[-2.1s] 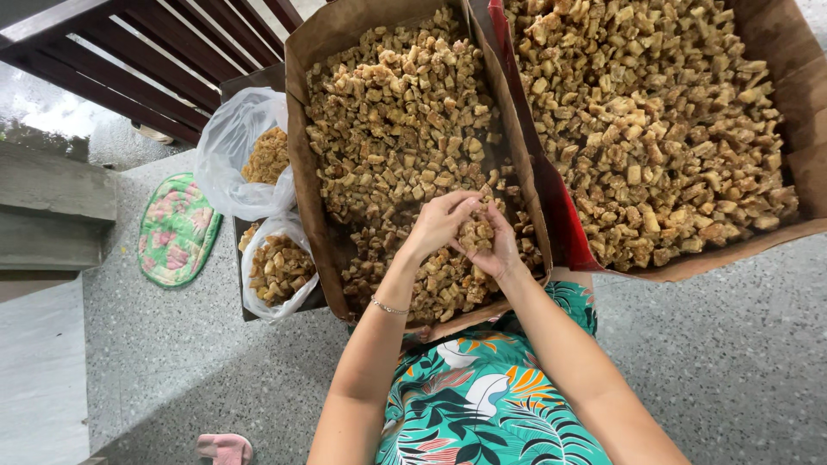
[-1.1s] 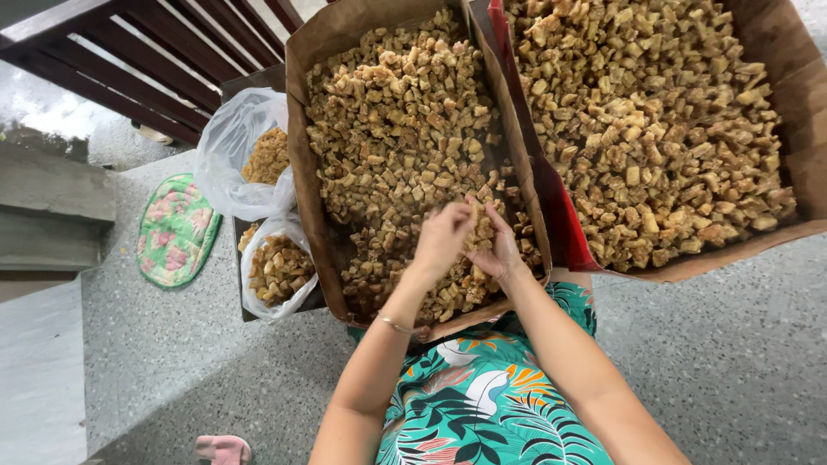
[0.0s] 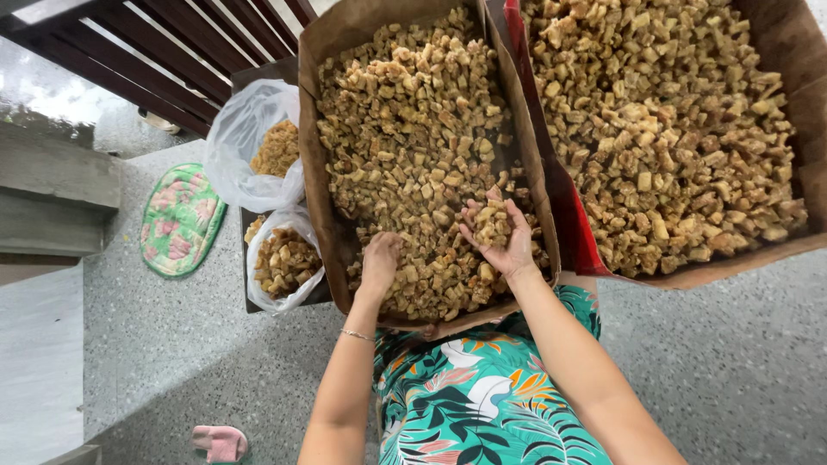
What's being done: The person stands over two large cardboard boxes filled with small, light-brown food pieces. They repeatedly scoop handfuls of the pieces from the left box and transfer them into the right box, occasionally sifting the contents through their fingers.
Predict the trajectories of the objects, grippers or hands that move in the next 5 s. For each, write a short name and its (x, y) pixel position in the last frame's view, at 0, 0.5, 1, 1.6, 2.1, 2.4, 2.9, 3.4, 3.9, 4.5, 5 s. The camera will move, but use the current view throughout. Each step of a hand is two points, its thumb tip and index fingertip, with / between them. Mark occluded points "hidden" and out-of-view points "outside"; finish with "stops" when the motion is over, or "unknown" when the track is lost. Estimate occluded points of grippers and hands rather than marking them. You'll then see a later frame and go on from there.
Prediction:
handful of light-brown food pieces: (491, 225) (488, 232) (489, 229) (531, 205) hidden hidden hidden hidden hidden hidden hidden
left hand: (395, 243)/(397, 237) (475, 219)/(486, 207) (467, 209)/(468, 194) (450, 233)/(456, 220) (492, 294)/(516, 284) (482, 281)/(501, 268) (472, 241)/(480, 206) (476, 236)/(483, 202) (473, 214)/(470, 204) (477, 211)/(482, 192) (460, 222)/(457, 213)
right hand: (509, 201)/(490, 193) (508, 201)/(476, 195) (509, 202)/(478, 195) (555, 179)/(534, 174) (696, 117)/(745, 97) (546, 168)/(538, 158) (511, 199)/(473, 196) (510, 201)/(476, 201) (492, 207)/(472, 207) (501, 204)/(481, 204) (490, 210)/(477, 200)

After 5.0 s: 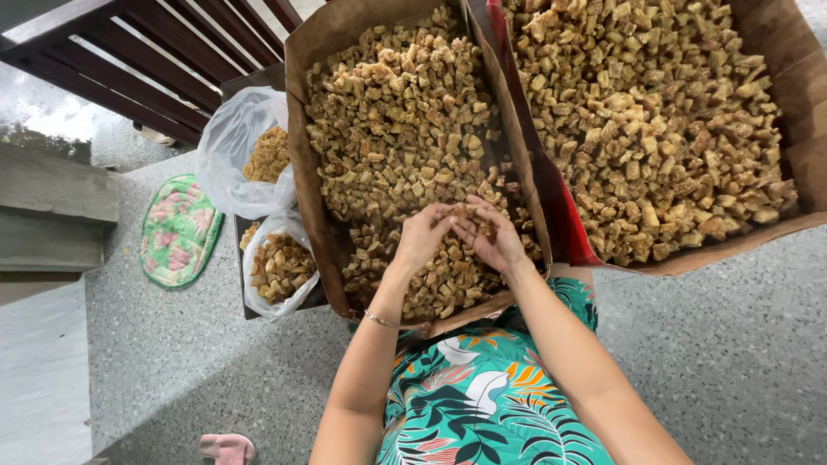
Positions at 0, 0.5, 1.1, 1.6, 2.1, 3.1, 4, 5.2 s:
handful of light-brown food pieces: (476, 222) (466, 226) (464, 226) (468, 230) (476, 221) (477, 224) (478, 222) (637, 140)
left hand: (451, 221)/(448, 211) (456, 216)/(456, 214) (450, 206)/(453, 199) (436, 194)/(443, 193) (437, 207)/(437, 188) (462, 213)/(470, 193) (450, 201)/(463, 194) (412, 253)/(416, 237)
right hand: (480, 208)/(468, 197) (470, 212)/(461, 205) (469, 212)/(457, 213) (470, 214)/(459, 209) (510, 193)/(468, 192) (507, 194)/(468, 192) (494, 199)/(469, 193) (688, 113)/(657, 116)

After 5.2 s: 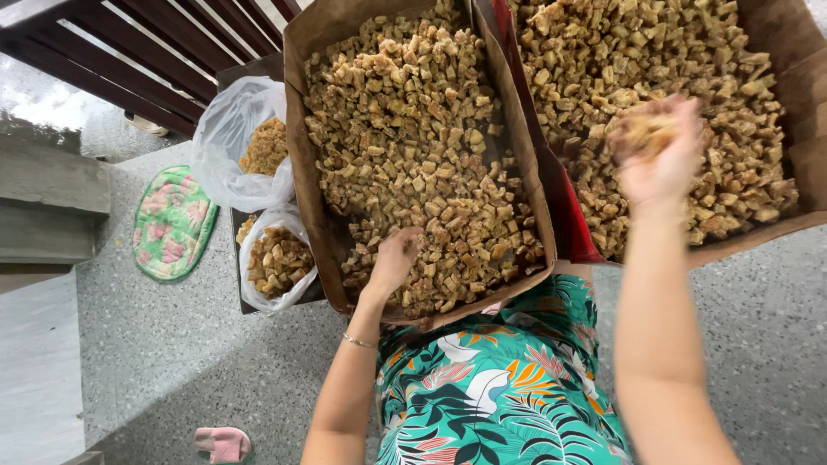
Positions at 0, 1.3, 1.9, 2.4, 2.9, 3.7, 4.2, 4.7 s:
handful of light-brown food pieces: hidden (464, 217) (475, 224) (469, 218) (490, 215) (491, 213) (480, 220) (476, 217)
left hand: (413, 247)/(417, 230) (455, 231)/(460, 195) (467, 224)/(473, 204) (434, 200)/(441, 176) (432, 200)/(436, 180) (429, 228)/(430, 217) (455, 212)/(467, 191) (453, 196)/(457, 171)
right hand: (697, 106)/(665, 109) (501, 192)/(473, 193) (497, 191)/(463, 190) (504, 188)/(464, 188) (513, 186)/(483, 182) (518, 184)/(486, 178) (505, 189)/(466, 189) (500, 191)/(468, 184)

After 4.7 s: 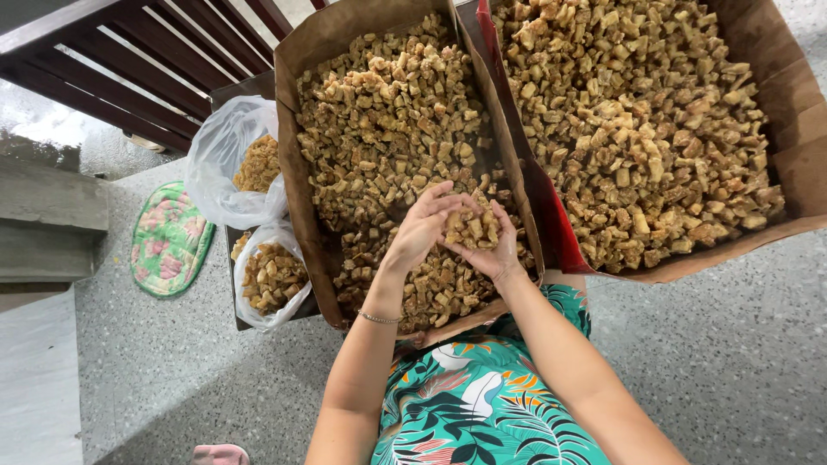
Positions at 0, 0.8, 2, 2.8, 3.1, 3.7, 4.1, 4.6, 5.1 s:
handful of light-brown food pieces: (472, 227) (494, 220) (470, 237) (471, 234) (471, 236) (486, 224) (493, 217) (647, 119) hidden
left hand: (448, 208)/(452, 182) (435, 241)/(432, 228) (454, 217)/(451, 205) (456, 216)/(453, 213) (453, 219)/(449, 215) (472, 230)/(484, 199) (409, 241)/(410, 219) (401, 253)/(367, 227) (420, 242)/(397, 208)
right hand: (495, 201)/(463, 195) (519, 196)/(495, 188) (470, 215)/(457, 211) (477, 212)/(459, 207) (469, 217)/(458, 213) (504, 202)/(477, 196) (513, 195)/(492, 192) (746, 71)/(711, 94) (484, 199)/(473, 196)

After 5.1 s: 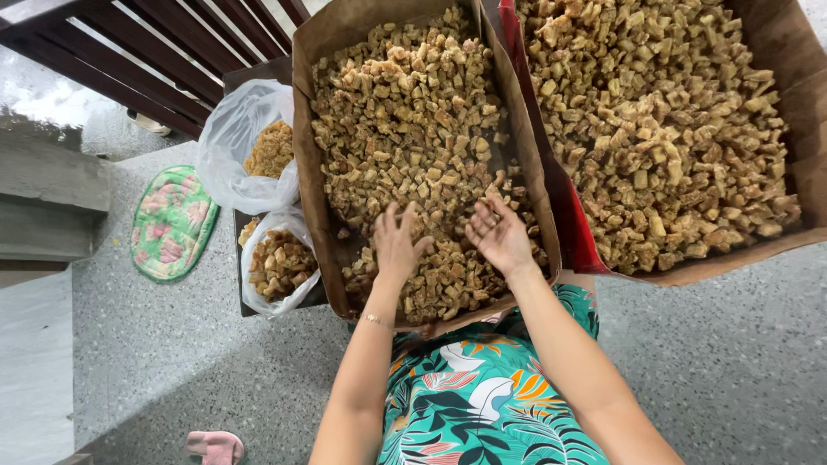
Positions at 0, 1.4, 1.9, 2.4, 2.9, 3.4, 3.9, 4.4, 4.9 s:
handful of light-brown food pieces: hidden (469, 220) (467, 219) (467, 222) (465, 222) (481, 232) (469, 226) (480, 235) (477, 230)
left hand: (430, 239)/(409, 204) (472, 234)/(463, 208) (467, 227)/(459, 209) (448, 215)/(457, 206) (459, 222)/(462, 210) (435, 206)/(451, 211) (455, 215)/(460, 226) (453, 213)/(463, 216) (464, 229)/(462, 199)
right hand: (499, 199)/(488, 196) (478, 220)/(469, 212) (475, 221)/(468, 209) (490, 213)/(476, 208) (475, 219)/(466, 223) (486, 213)/(473, 211) (477, 220)/(467, 219) (489, 211)/(478, 220) (485, 216)/(472, 213)

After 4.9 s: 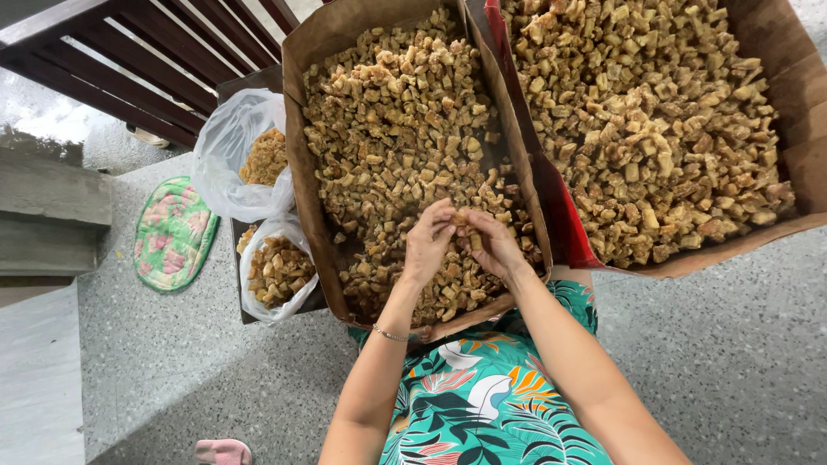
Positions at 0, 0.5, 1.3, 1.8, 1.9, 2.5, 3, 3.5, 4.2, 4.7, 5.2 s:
handful of light-brown food pieces: (468, 229) (488, 229) (485, 228) (488, 227) (490, 227) (490, 226) (483, 228) (487, 223) (499, 219) (476, 229) (480, 223)
left hand: (455, 228)/(451, 198) (389, 215)/(387, 199) (409, 234)/(410, 215) (409, 189)/(420, 160) (424, 185)/(431, 161) (422, 227)/(422, 211) (480, 211)/(480, 201) (415, 228)/(434, 195) (423, 242)/(421, 224) (459, 230)/(460, 221) (455, 224)/(462, 202)
right hand: (476, 214)/(462, 212) (492, 208)/(476, 199) (497, 208)/(469, 193) (500, 208)/(477, 199) (503, 210)/(480, 202) (509, 204)/(485, 202) (502, 199)/(469, 199) (510, 201)/(483, 191) (522, 198)/(497, 190) (501, 196)/(467, 196) (500, 199)/(473, 193)

